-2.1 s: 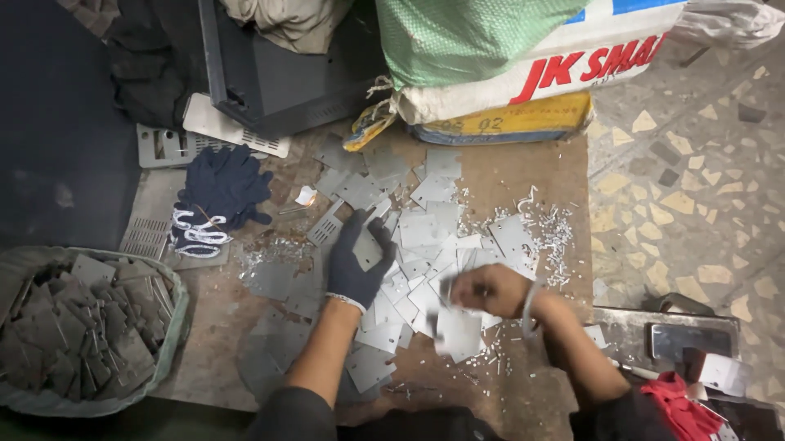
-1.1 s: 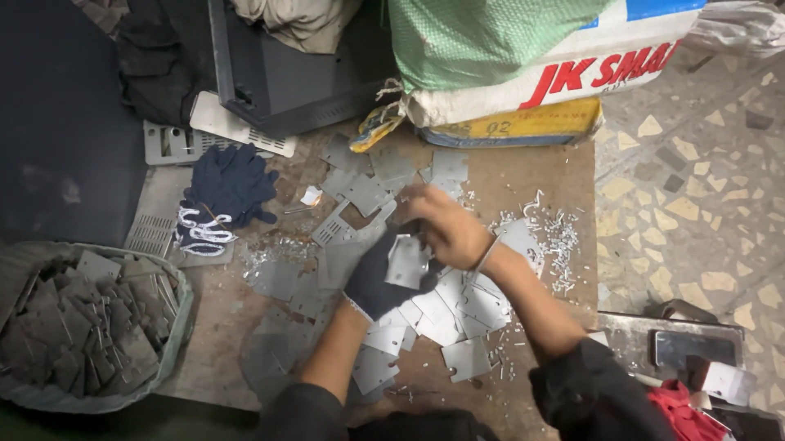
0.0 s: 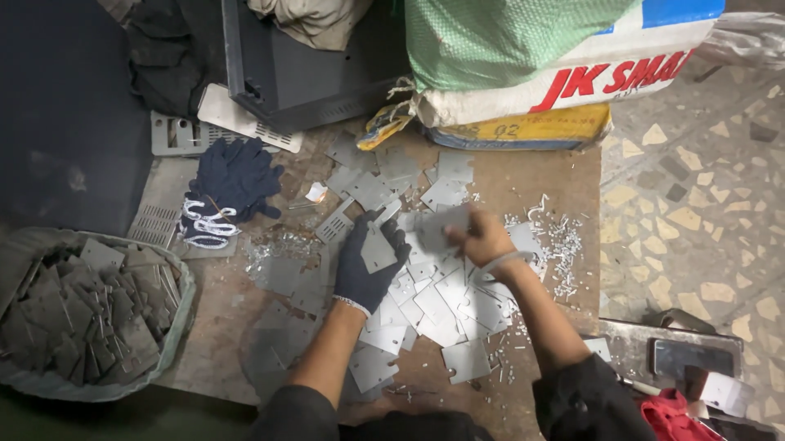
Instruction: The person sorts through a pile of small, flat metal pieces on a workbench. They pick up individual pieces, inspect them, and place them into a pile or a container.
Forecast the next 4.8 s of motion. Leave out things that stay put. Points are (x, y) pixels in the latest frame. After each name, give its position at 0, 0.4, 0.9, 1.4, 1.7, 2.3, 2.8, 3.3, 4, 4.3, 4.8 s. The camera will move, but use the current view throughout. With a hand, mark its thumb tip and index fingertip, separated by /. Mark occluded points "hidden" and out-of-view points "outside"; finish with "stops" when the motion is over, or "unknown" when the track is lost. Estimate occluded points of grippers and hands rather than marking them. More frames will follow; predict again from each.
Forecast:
stack of flat metal plates: (377, 251) (396, 251) (377, 251) (393, 249) (364, 241) (378, 251) (370, 250) (375, 257) (389, 250) (380, 245) (391, 248)
notched metal plate: hidden (451, 222) (426, 234) hidden hidden hidden hidden hidden hidden hidden hidden
notched metal plate: hidden hidden hidden hidden (423, 253) (408, 229) hidden hidden hidden hidden hidden
notched metal plate: hidden hidden hidden hidden hidden hidden (426, 227) (442, 222) (431, 232) hidden hidden
notched metal plate: hidden hidden hidden hidden hidden hidden hidden hidden hidden (436, 226) (405, 226)
left hand: (362, 222)/(374, 216) (382, 231)/(377, 213) (370, 226)/(375, 210) (351, 220)/(389, 218) (318, 215)/(368, 212) (350, 217)/(380, 222) (342, 218)/(369, 219) (366, 228)/(366, 221) (372, 219)/(382, 217) stops
right hand: (446, 238)/(448, 221) (447, 231)/(458, 219) (445, 239)/(447, 222) (429, 204)/(427, 205) (432, 258)/(416, 230) (414, 248)/(411, 234) (432, 226)/(445, 225) (435, 234)/(451, 196) (427, 230)/(427, 220) (435, 242)/(451, 212) (417, 222)/(421, 219)

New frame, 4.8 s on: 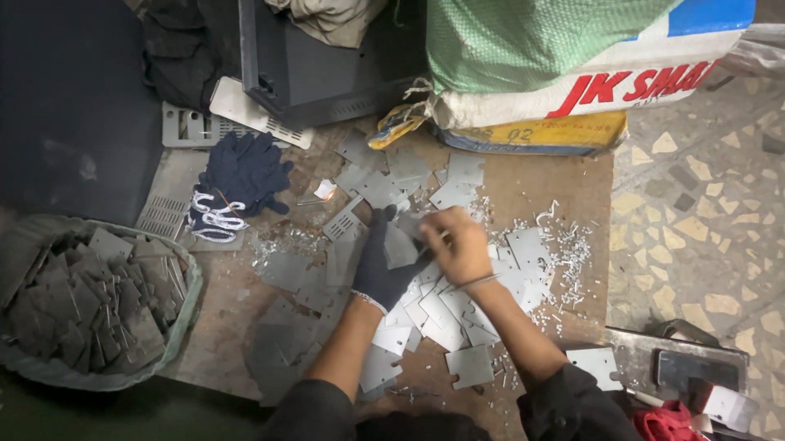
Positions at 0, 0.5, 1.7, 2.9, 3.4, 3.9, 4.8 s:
stack of flat metal plates: (400, 249) (391, 245) (410, 244) (393, 253) (392, 254) (405, 243) (441, 256)
notched metal plate: hidden (441, 238) (418, 232) hidden hidden hidden hidden
notched metal plate: hidden (455, 193) (455, 193) (453, 184) (450, 189) (447, 215) hidden
notched metal plate: hidden (468, 170) (468, 170) hidden hidden (487, 209) hidden
left hand: (377, 216)/(394, 213) (368, 212)/(389, 217) (439, 255)/(425, 220) (392, 240)/(390, 219) (391, 240)/(388, 222) (427, 245)/(412, 213) (434, 229)/(455, 220)
right hand: (428, 224)/(431, 221) (432, 263)/(450, 215) (435, 231)/(437, 221) (442, 195)/(484, 171) (446, 218)/(478, 182) (470, 213)/(474, 208) (441, 287)/(461, 209)

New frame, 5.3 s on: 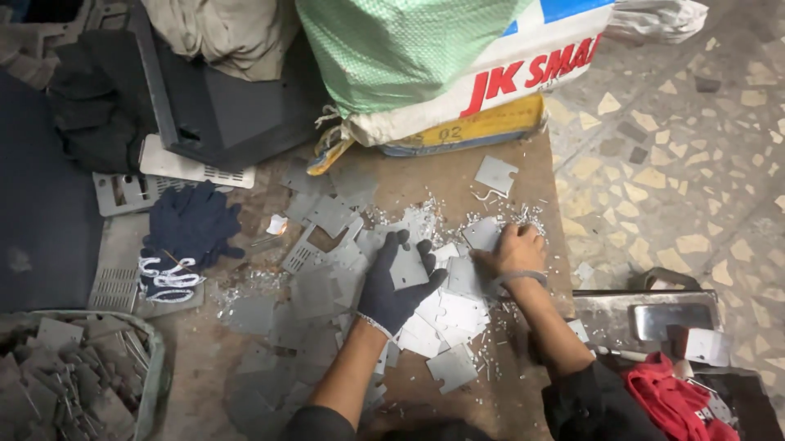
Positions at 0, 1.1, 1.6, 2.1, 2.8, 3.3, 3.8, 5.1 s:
stack of flat metal plates: (407, 267) (396, 270) (417, 282) (425, 282) (400, 274) (416, 288) (409, 273) (403, 276)
notched metal plate: (485, 235) (466, 266) (449, 262) hidden hidden hidden hidden hidden
notched metal plate: hidden hidden hidden hidden hidden hidden (452, 268) (435, 259)
left hand: (392, 239)/(403, 238) (385, 247)/(392, 238) (399, 248)/(425, 252) (405, 248)/(446, 246) (386, 246)/(393, 248) (409, 260)/(419, 249) (409, 258)/(408, 246) (380, 248)/(403, 247)
right hand: (477, 252)/(511, 223) (477, 272)/(485, 263) (474, 267)/(473, 259) (425, 328)/(429, 238) (467, 280)/(481, 263) (457, 287)/(427, 249) (435, 271)/(442, 264) (456, 251)/(456, 247)

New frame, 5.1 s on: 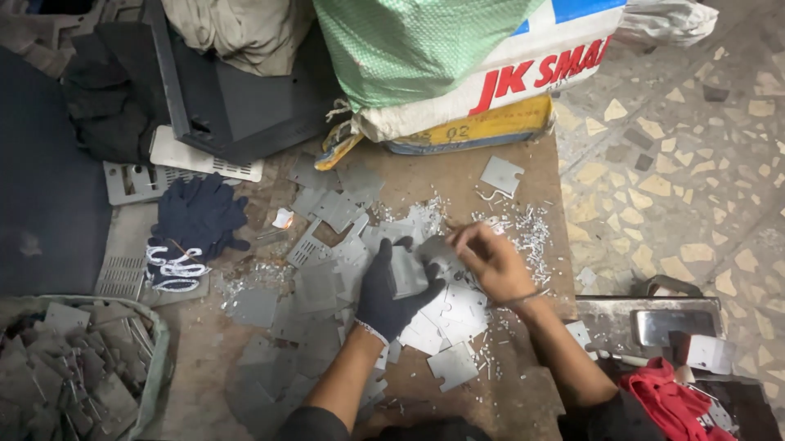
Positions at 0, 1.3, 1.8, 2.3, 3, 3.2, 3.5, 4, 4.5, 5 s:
stack of flat metal plates: (407, 272) (413, 279) (422, 278) (412, 277) (423, 282) (409, 276) (413, 276) (422, 273) (413, 278) (420, 272)
left hand: (385, 243)/(408, 243) (389, 241)/(425, 239) (421, 286)/(421, 243) (397, 253)/(407, 247) (421, 274)/(427, 253) (398, 259)/(413, 243) (399, 255)/(411, 247) (409, 263)/(430, 254) (392, 254)/(408, 248) (400, 258)/(414, 237)
right hand: (460, 249)/(461, 244) (469, 272)/(469, 266) (487, 261)/(486, 245) (501, 275)/(515, 256) (469, 272)/(449, 251) (484, 267)/(495, 237) (494, 270)/(510, 245) (448, 283)/(436, 277) (491, 279)/(517, 253) (422, 300)/(432, 285)

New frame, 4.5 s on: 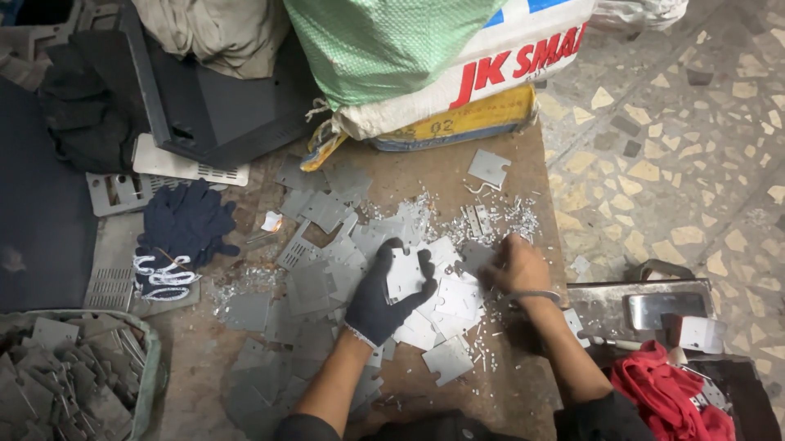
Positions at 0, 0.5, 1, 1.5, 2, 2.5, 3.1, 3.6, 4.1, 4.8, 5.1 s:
stack of flat metal plates: (405, 276) (412, 269) (384, 280) (370, 276) (400, 292) (387, 266) (398, 276) (408, 286) (453, 306) (627, 317) (632, 316)
notched metal plate: hidden hidden (444, 256) (445, 257) (418, 277) hidden hidden hidden hidden hidden hidden
notched metal plate: hidden hidden hidden hidden hidden (461, 264) (419, 278) hidden hidden hidden hidden
left hand: (382, 252)/(399, 245) (391, 256)/(404, 235) (365, 250)/(376, 254) (358, 253)/(364, 250) (420, 289)/(417, 257) (401, 274)/(405, 257) (379, 251)/(405, 243) (394, 261)/(420, 252) (463, 307)/(463, 271) (610, 292)/(605, 286) (631, 290)/(617, 286)
right hand: (483, 274)/(509, 248) (413, 297)/(423, 282) (427, 287)/(430, 236) (456, 253)/(461, 247) (430, 260)/(431, 259) (466, 234)/(465, 245) (413, 275)/(420, 269) (413, 319)/(408, 239) (445, 334)/(463, 258) (598, 332)/(665, 306) (603, 330)/(676, 311)

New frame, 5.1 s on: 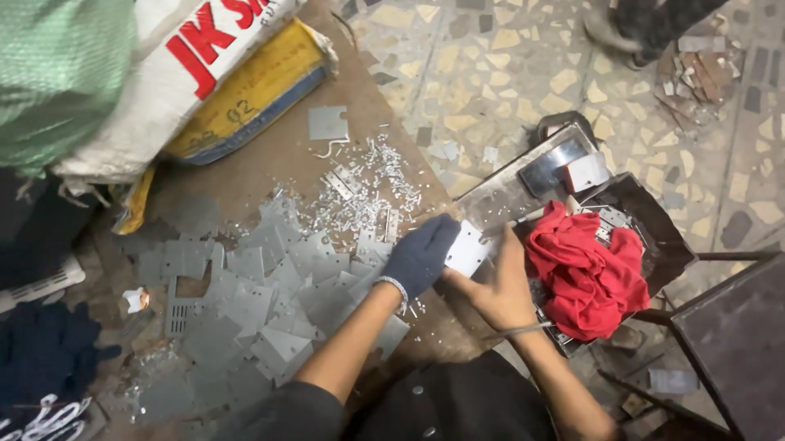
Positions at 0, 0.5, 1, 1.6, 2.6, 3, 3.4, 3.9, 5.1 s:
stack of flat metal plates: (466, 249) (462, 264) (463, 258) (454, 274) stops
notched metal plate: hidden hidden hidden hidden (261, 263) (252, 268) (261, 262) (263, 285) (238, 312)
notched metal plate: hidden hidden hidden hidden (301, 246) (272, 268) (268, 263) hidden hidden
left hand: (452, 226)/(452, 221) (462, 242)/(468, 232) (421, 228)/(453, 221) (376, 239)/(386, 233) (230, 274)/(239, 265) (241, 272)/(253, 258) (233, 268)/(242, 249) (222, 274)/(239, 252) (201, 299)/(213, 282)
right hand: (453, 274)/(502, 222) (473, 245)/(451, 240) (476, 207)/(481, 207) (420, 214)/(428, 195) (309, 234)/(318, 230) (290, 250)/(297, 255) (284, 257)/(285, 250) (271, 276)/(278, 279) (232, 305)/(226, 296)

